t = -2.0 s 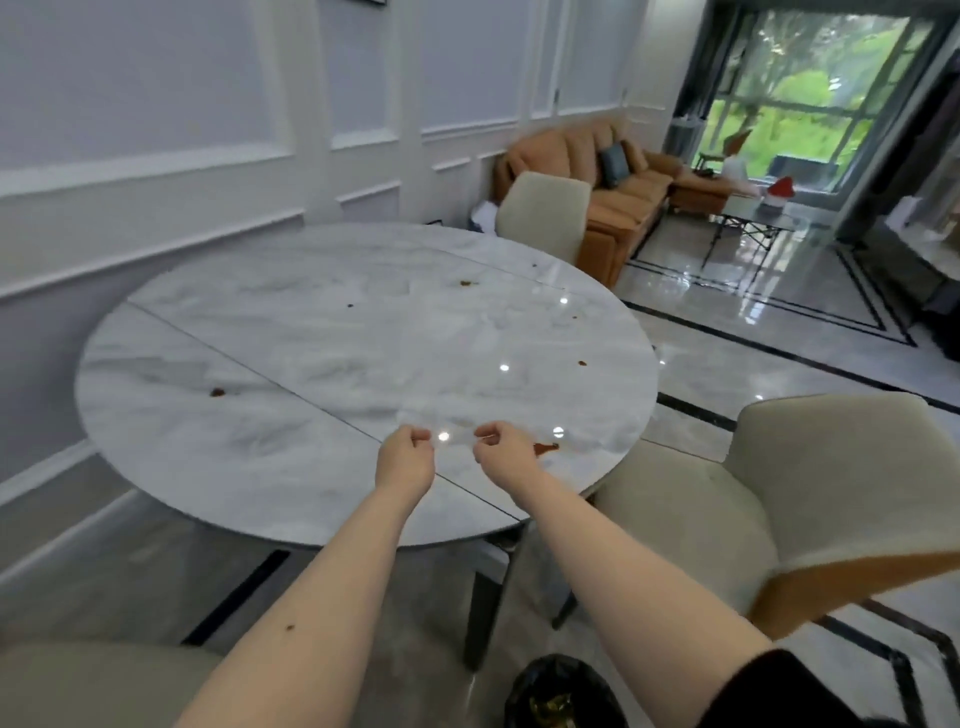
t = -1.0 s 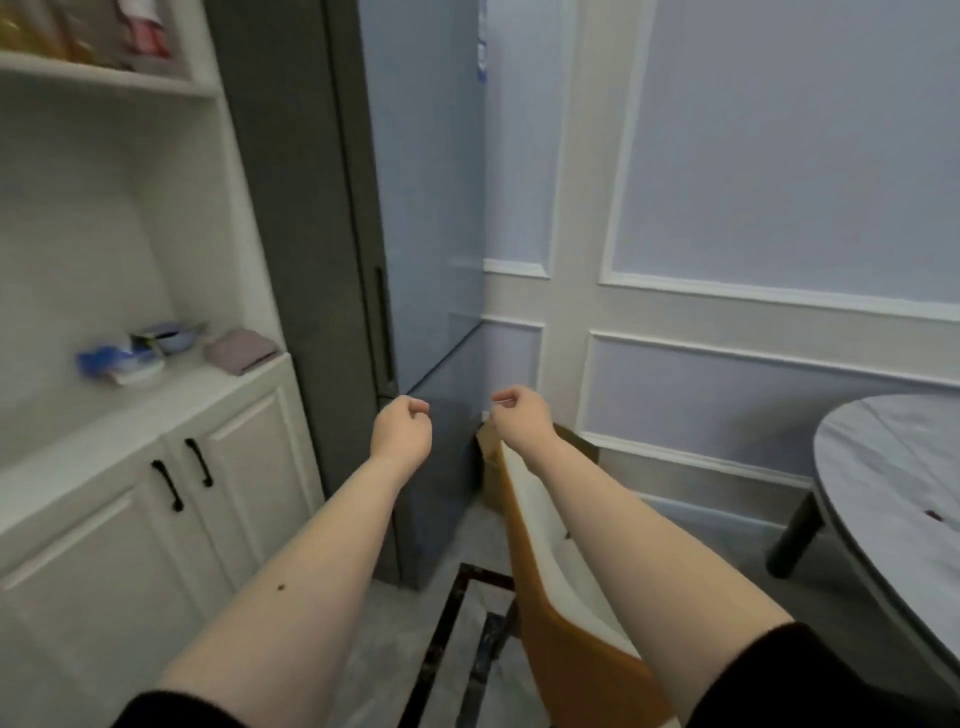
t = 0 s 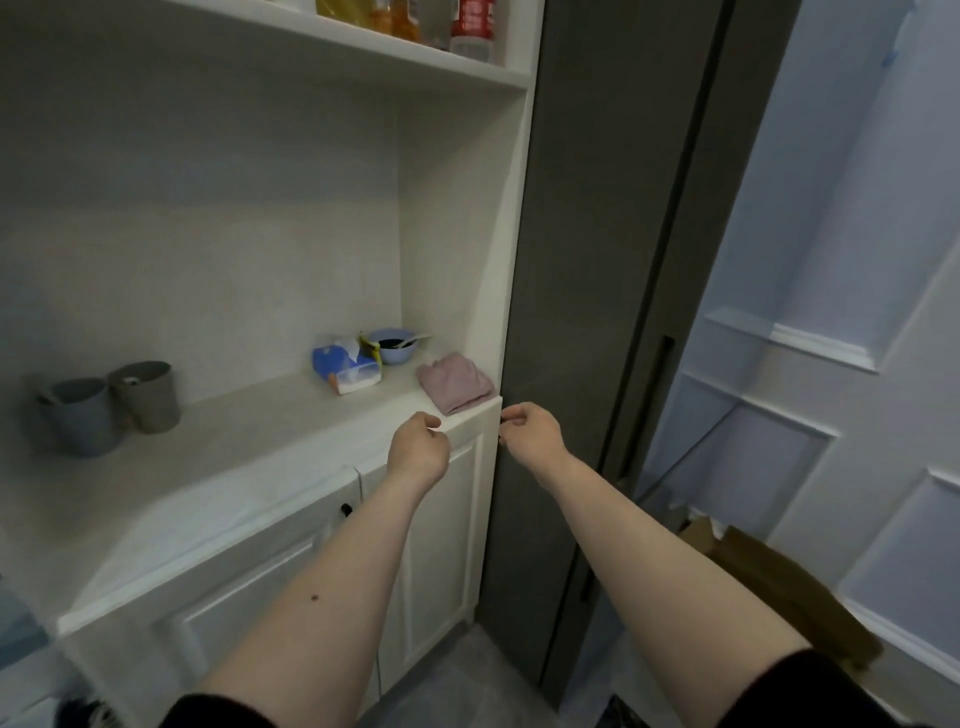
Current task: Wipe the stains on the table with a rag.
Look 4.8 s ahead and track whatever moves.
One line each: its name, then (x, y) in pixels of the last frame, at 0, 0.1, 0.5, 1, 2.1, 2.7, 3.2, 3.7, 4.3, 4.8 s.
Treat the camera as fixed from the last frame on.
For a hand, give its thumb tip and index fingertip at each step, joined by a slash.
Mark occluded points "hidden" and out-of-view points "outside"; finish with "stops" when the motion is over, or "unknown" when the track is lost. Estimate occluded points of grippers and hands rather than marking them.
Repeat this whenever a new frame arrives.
pink cleaning rag: (454, 383) (454, 383) (454, 383) (453, 374) (505, 386) (854, 635) hidden hidden hidden hidden
left hand: (429, 433)/(434, 421) (428, 419)/(432, 407) (436, 386)/(435, 378) (440, 383)/(419, 375) (491, 345)/(489, 368) (844, 623)/(802, 586) unknown
right hand: (507, 429)/(500, 419) (503, 416)/(496, 406) (473, 384)/(475, 378) (462, 397)/(459, 388) (522, 370)/(513, 371) (940, 646)/(937, 656) unknown

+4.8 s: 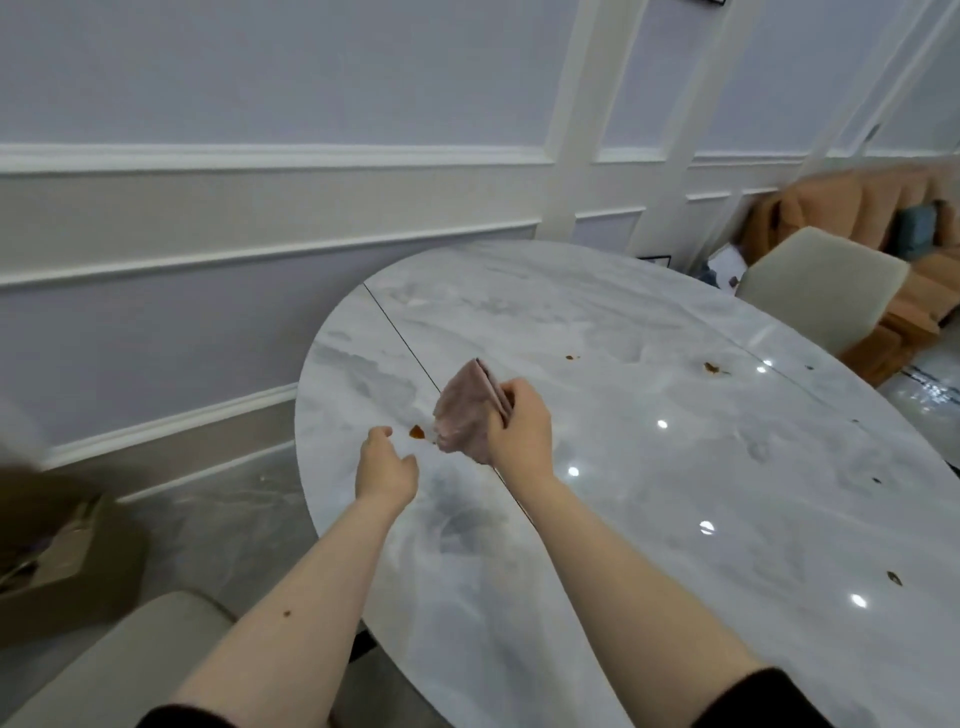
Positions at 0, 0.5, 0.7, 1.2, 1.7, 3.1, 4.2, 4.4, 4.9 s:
pink cleaning rag: (470, 411) (469, 450) (473, 456) (460, 411) (448, 441) (434, 426) (463, 468) (436, 434) (480, 522)
left hand: (410, 455)/(386, 432) (390, 458)/(367, 434) (372, 442)/(351, 421) (365, 437)/(346, 416) (362, 438)/(346, 415) (361, 447)/(348, 424) (365, 469)/(353, 441) (362, 468)/(350, 439) (394, 501)/(361, 469)
right hand: (499, 412)/(495, 409) (452, 459)/(474, 451) (440, 447)/(460, 418) (430, 412)/(432, 388) (443, 460)/(415, 451) (404, 435)/(394, 422) (426, 478)/(425, 452) (401, 440)/(401, 415) (437, 528)/(437, 496)

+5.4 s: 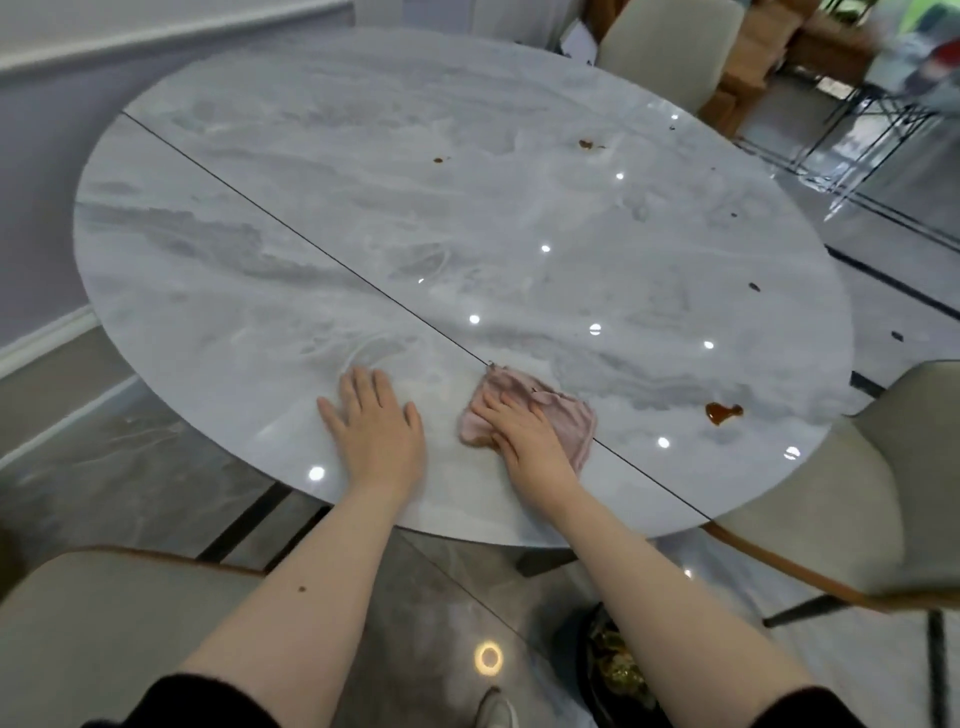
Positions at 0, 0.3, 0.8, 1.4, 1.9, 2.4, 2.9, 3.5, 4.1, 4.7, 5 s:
pink cleaning rag: (530, 419) (612, 414) (723, 415) (699, 400) (736, 354) (724, 400) (716, 330) (639, 391) (620, 297) (692, 325) (695, 375)
left hand: (405, 403)/(372, 369) (496, 402)/(473, 365) (640, 398)/(616, 360) (639, 398)/(609, 374) (600, 383)/(588, 370) (580, 354)/(569, 350) (562, 351)/(547, 342) (544, 341)/(535, 332) (514, 330)/(507, 323) (582, 341)/(574, 339) (613, 338)/(600, 333)
right hand: (496, 431)/(475, 404) (599, 414)/(578, 391) (684, 423)/(684, 391) (670, 409)/(667, 376) (711, 361)/(708, 338) (701, 406)/(667, 392) (699, 334)/(698, 317) (656, 395)/(626, 362) (610, 304)/(593, 295) (691, 335)/(669, 313) (679, 383)/(659, 375)

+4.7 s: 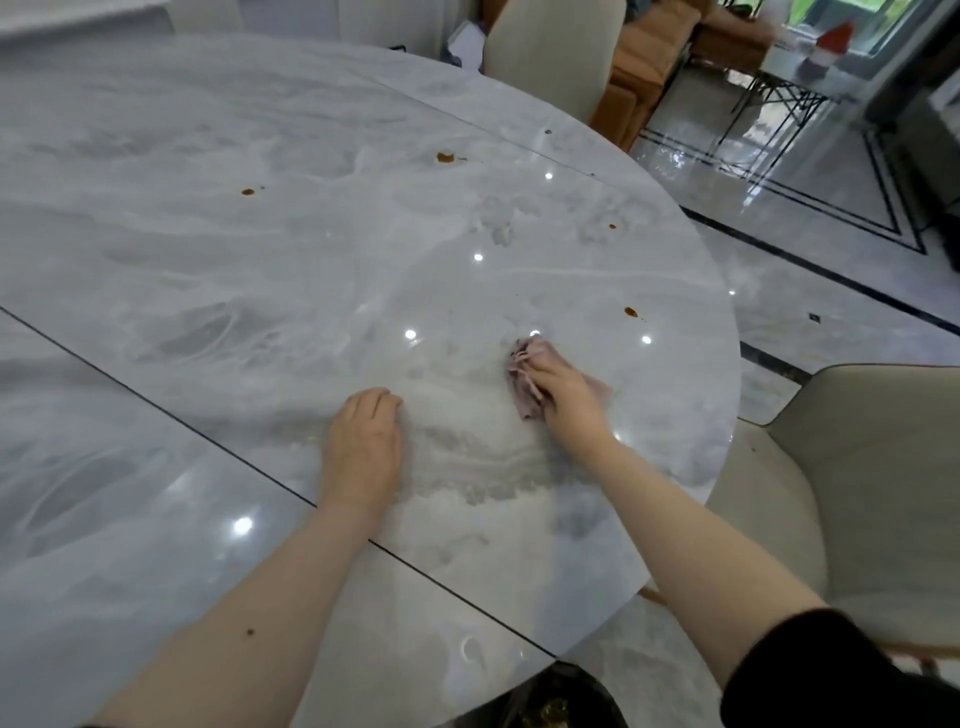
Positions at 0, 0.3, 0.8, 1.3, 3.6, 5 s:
pink cleaning rag: (543, 377) (543, 444) (579, 449) (529, 381) (642, 416) (830, 347)
left hand: (390, 424)/(391, 416) (434, 413)/(430, 400) (446, 404)/(438, 389) (444, 399)/(439, 383) (525, 440)/(523, 419) (790, 385)/(761, 359)
right hand: (542, 389)/(516, 364) (521, 461)/(503, 447) (560, 462)/(544, 451) (513, 403)/(489, 390) (665, 425)/(633, 390) (848, 344)/(821, 309)

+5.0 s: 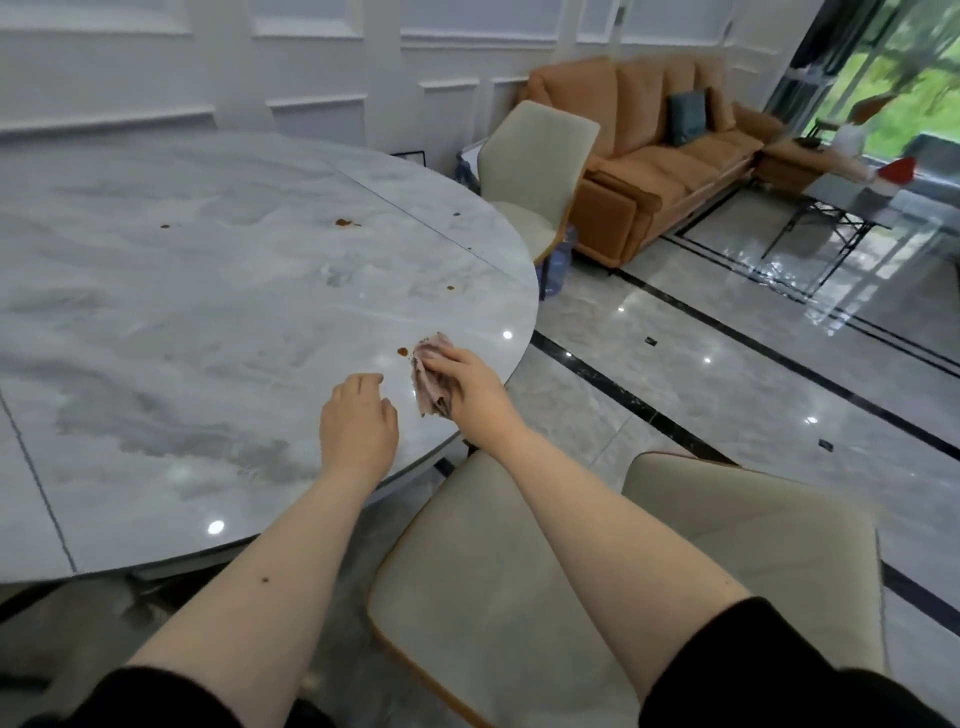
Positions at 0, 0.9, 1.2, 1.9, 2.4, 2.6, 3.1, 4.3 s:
pink cleaning rag: (434, 377) (624, 345) (724, 309) (661, 227) (569, 169) (533, 158) (417, 151) (362, 209)
left hand: (380, 400)/(374, 377) (568, 370)/(536, 349) (676, 329)/(655, 332) (651, 208)/(653, 228) (559, 165)/(567, 166) (524, 155)/(531, 154) (411, 153)/(407, 154) (406, 223)/(362, 239)
right hand: (437, 373)/(440, 344) (637, 332)/(606, 315) (738, 293)/(715, 271) (667, 223)/(652, 207) (580, 177)/(561, 169) (543, 165)/(536, 168) (424, 147)/(426, 146) (374, 207)/(364, 222)

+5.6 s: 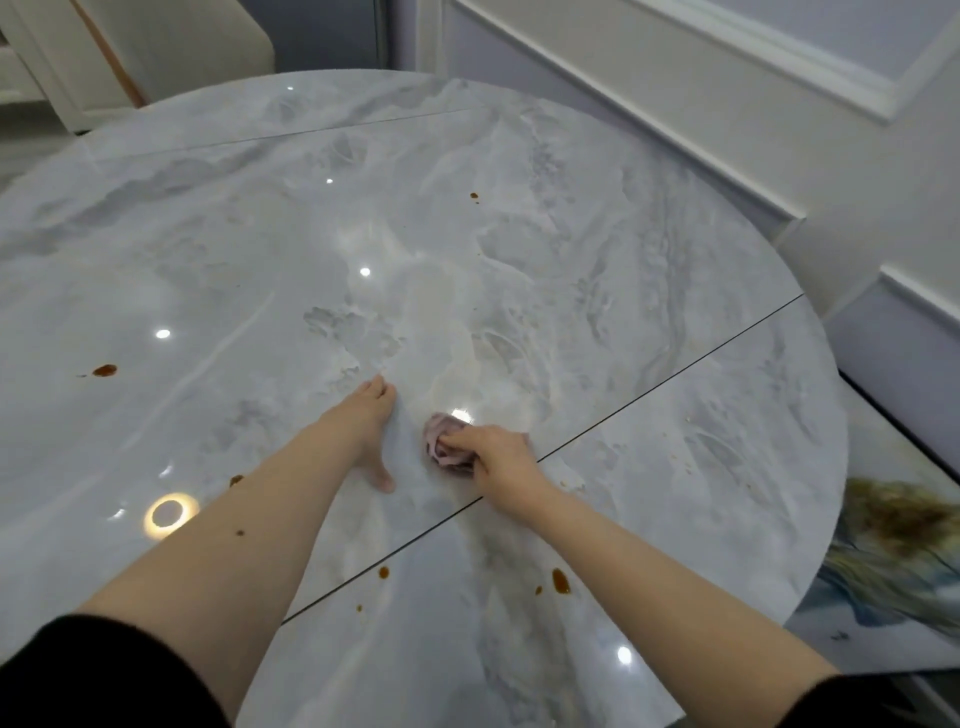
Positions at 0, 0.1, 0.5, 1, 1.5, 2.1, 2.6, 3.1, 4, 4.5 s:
pink cleaning rag: (453, 443) (476, 408) (526, 316) (523, 280) (512, 215) (456, 208) (481, 215) (406, 244) (489, 320) (547, 245)
left hand: (397, 483)/(389, 373) (400, 480)/(391, 377) (430, 376)/(408, 317) (428, 305)/(387, 257) (442, 284)/(385, 229) (441, 285)/(382, 228) (423, 270)/(351, 232) (361, 259)/(350, 238) (412, 277)/(401, 263) (431, 275)/(424, 266)
right hand: (476, 453)/(447, 452) (503, 417)/(468, 398) (529, 303)/(519, 292) (523, 280)/(515, 268) (513, 212)/(510, 202) (463, 209)/(443, 200) (483, 221)/(464, 200) (420, 250)/(393, 256) (500, 329)/(469, 328) (546, 248)/(536, 227)

